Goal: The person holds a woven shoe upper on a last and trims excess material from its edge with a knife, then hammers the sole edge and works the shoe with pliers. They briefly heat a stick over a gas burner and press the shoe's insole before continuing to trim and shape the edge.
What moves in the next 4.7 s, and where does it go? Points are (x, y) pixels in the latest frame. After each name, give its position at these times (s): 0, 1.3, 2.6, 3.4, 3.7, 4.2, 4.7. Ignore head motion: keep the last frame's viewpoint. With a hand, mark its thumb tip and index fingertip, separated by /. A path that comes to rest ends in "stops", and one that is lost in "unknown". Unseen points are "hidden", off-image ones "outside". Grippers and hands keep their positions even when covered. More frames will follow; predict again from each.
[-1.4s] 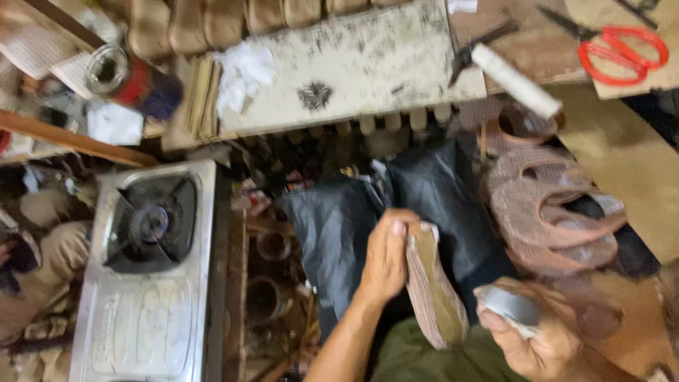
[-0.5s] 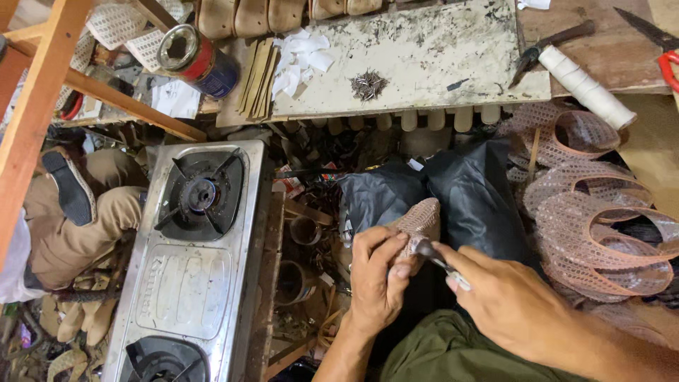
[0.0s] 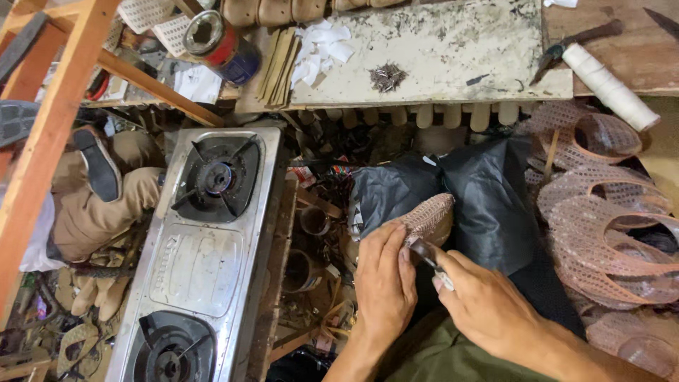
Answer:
woven shoe on a last: (422, 225) (411, 228) (439, 198) (440, 200) (439, 200) (434, 204) (431, 207)
white-handled lasting pliers: (432, 262) (434, 284) (511, 319) stops
white-handled hammer: (596, 76) (596, 76) (596, 76) (486, 245) (466, 253) (509, 315) (472, 295)
left hand: (405, 248)/(403, 226) (383, 263)/(393, 234) (401, 239)/(397, 199) (401, 240)/(398, 201) (402, 241)/(393, 195) (404, 245)/(380, 195) (399, 245)/(380, 201)
right hand: (437, 286)/(427, 255) (448, 302)/(444, 290) (487, 143)/(493, 127) (476, 276)/(484, 258) (461, 275)/(460, 249) (485, 300)/(494, 282) (422, 270)/(420, 238)

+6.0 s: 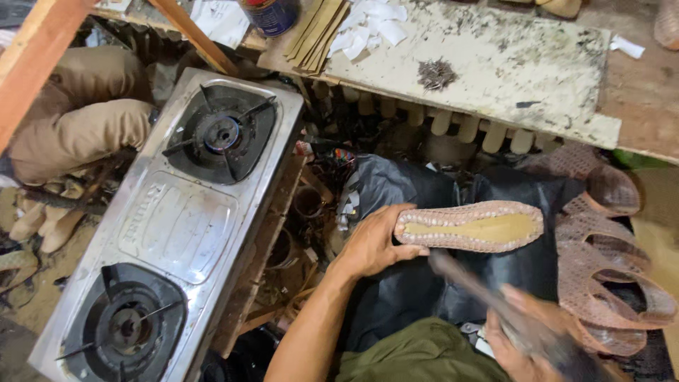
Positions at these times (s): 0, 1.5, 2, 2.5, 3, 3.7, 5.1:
woven shoe on a last: (469, 227) (476, 228) (477, 230) (479, 231) (469, 191) (394, 207) (409, 215)
white-handled lasting pliers: (497, 346) (497, 346) (497, 346) (497, 346) (497, 346) (481, 334) (470, 333)
white-handled hammer: (509, 316) (542, 263) (627, 276) outside outside (668, 129) (668, 129)
left hand: (423, 256)/(412, 207) (458, 226)/(469, 195) (459, 226)/(469, 197) (461, 230)/(469, 199) (475, 250)/(459, 190) (375, 196)/(419, 205) (416, 212)/(449, 222)
right hand: (473, 300)/(484, 270) (542, 290)/(561, 289) (616, 294)/(617, 282) outside outside (484, 362)/(489, 322) (472, 351)/(456, 315)

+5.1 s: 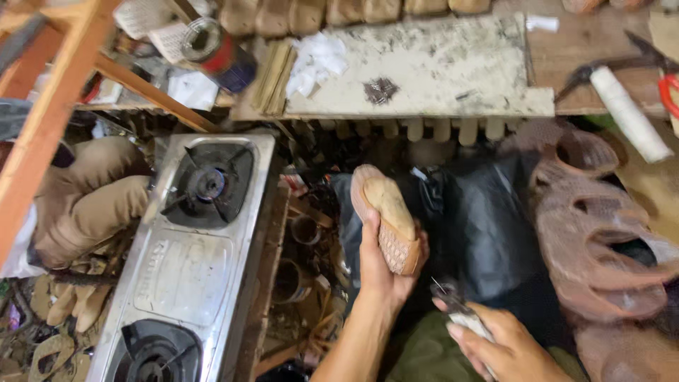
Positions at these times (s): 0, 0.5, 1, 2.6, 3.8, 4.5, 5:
woven shoe on a last: (386, 219) (367, 220) (417, 204) (443, 223) (443, 223) (443, 223) (445, 206)
white-handled lasting pliers: (463, 316) (486, 225) (387, 73) (475, 84) stops
tan cardboard strip: hidden hidden hidden hidden (183, 192) (416, 288) (444, 208)
left hand: (371, 211)/(404, 213) (341, 212)/(378, 215) (394, 240)/(371, 191) (249, 78)/(244, 78) (170, 218)/(164, 216) (399, 282)/(396, 265) (378, 200)/(382, 183)
right hand: (458, 330)/(441, 301) (471, 240)/(493, 246) (398, 77)/(393, 63) unknown

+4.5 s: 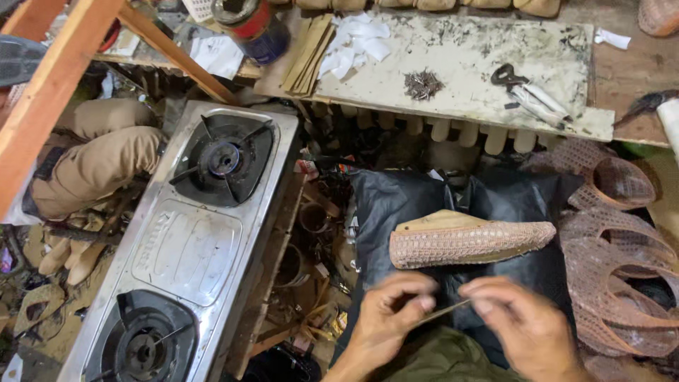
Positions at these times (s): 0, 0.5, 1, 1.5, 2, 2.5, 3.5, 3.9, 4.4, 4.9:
woven shoe on a last: (469, 240) (475, 221) (471, 220) (472, 214) (474, 217) (475, 217) (480, 216) (481, 221) (510, 294) (507, 257)
white-handled hammer: (664, 115) (664, 115) (664, 115) outside (614, 284) (543, 259) (506, 253) (474, 253) outside outside
tan cardboard strip: (443, 311) (480, 227) (478, 222) (486, 214) (484, 214) (482, 215) (491, 217) (487, 222) hidden hidden
left hand: (427, 302)/(424, 283) (414, 209)/(418, 190) (434, 217)/(423, 191) (434, 208)/(426, 187) (434, 210)/(426, 189) (436, 208)/(430, 190) (433, 210)/(431, 192) (407, 198)/(423, 194) (482, 353)/(490, 276) (489, 288)/(479, 244)
right hand: (482, 304)/(478, 294) (544, 229)/(537, 225) (534, 222)/(528, 223) outside (561, 284)/(573, 256) (540, 292)/(553, 286) (520, 284)/(530, 272) (480, 282)/(493, 267) (677, 157)/outside (551, 293)/(564, 242)

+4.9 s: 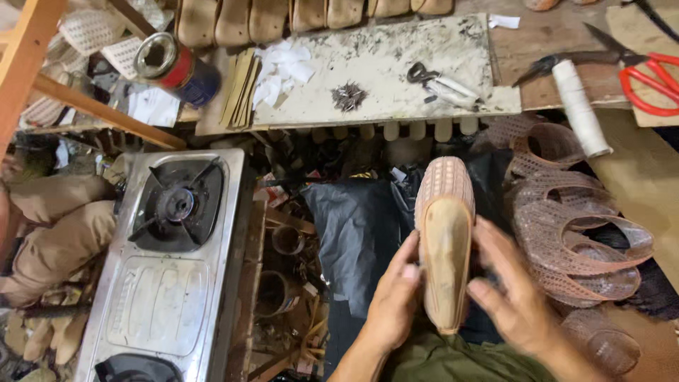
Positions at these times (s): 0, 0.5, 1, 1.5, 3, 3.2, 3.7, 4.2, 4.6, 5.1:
woven shoe on a last: (446, 242) (442, 250) (435, 224) (492, 53) hidden outside stops
bare wooden shoe last: (432, 6) (432, 6) (432, 6) (432, 6) outside (443, 100) (282, 183) (123, 167) (126, 240) (363, 248)
left hand: (426, 277)/(417, 236) (430, 263)/(419, 236) (432, 269)/(410, 227) (374, 214)/(373, 202) (366, 198)/(363, 189) (387, 212)/(377, 192) (274, 230)/(269, 219) (120, 174)/(109, 181) (109, 245)/(98, 253) (353, 304)/(342, 280)
right hand: (472, 269)/(477, 220) (469, 259)/(464, 233) (442, 293)/(467, 223) (476, 55)/outside outside (493, 111)/(500, 84) (448, 261)/(447, 222) (412, 275)/(404, 248) (429, 283)/(424, 264) (378, 323)/(388, 251)

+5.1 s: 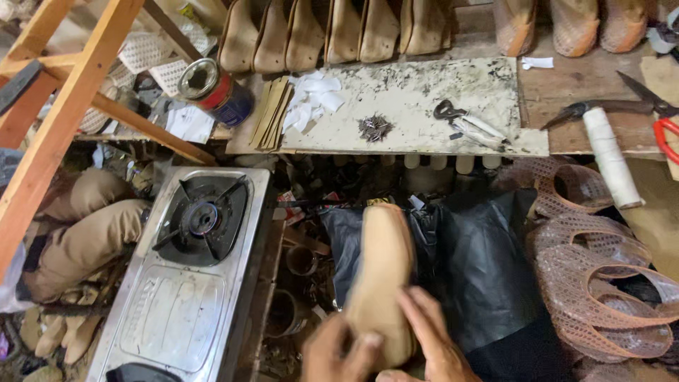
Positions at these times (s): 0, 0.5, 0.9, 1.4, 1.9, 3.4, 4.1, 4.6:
bare wooden shoe last: (382, 281) (428, 283) (441, 268) (444, 266) (445, 268) (483, 258) stops
pink woven shoe upper: (605, 286) (605, 286) (605, 286) (605, 286) (609, 291) (561, 286) (413, 331) (441, 336)
pink woven shoe upper: (607, 340) (607, 340) (607, 340) (607, 340) (607, 340) hidden (611, 310) (637, 275)
left hand: (370, 340)/(360, 313) (371, 272)/(371, 262) (373, 264)/(367, 254) (377, 259)/(374, 249) (380, 259)/(374, 251) (663, 381)/outside (374, 321)/(374, 301) (402, 320)/(410, 298)
right hand: (394, 362)/(409, 287) (480, 306)/(447, 269) (558, 293)/(551, 284) (622, 313)/(636, 309) outside outside (585, 319)/(592, 287) (627, 301)/(616, 271)

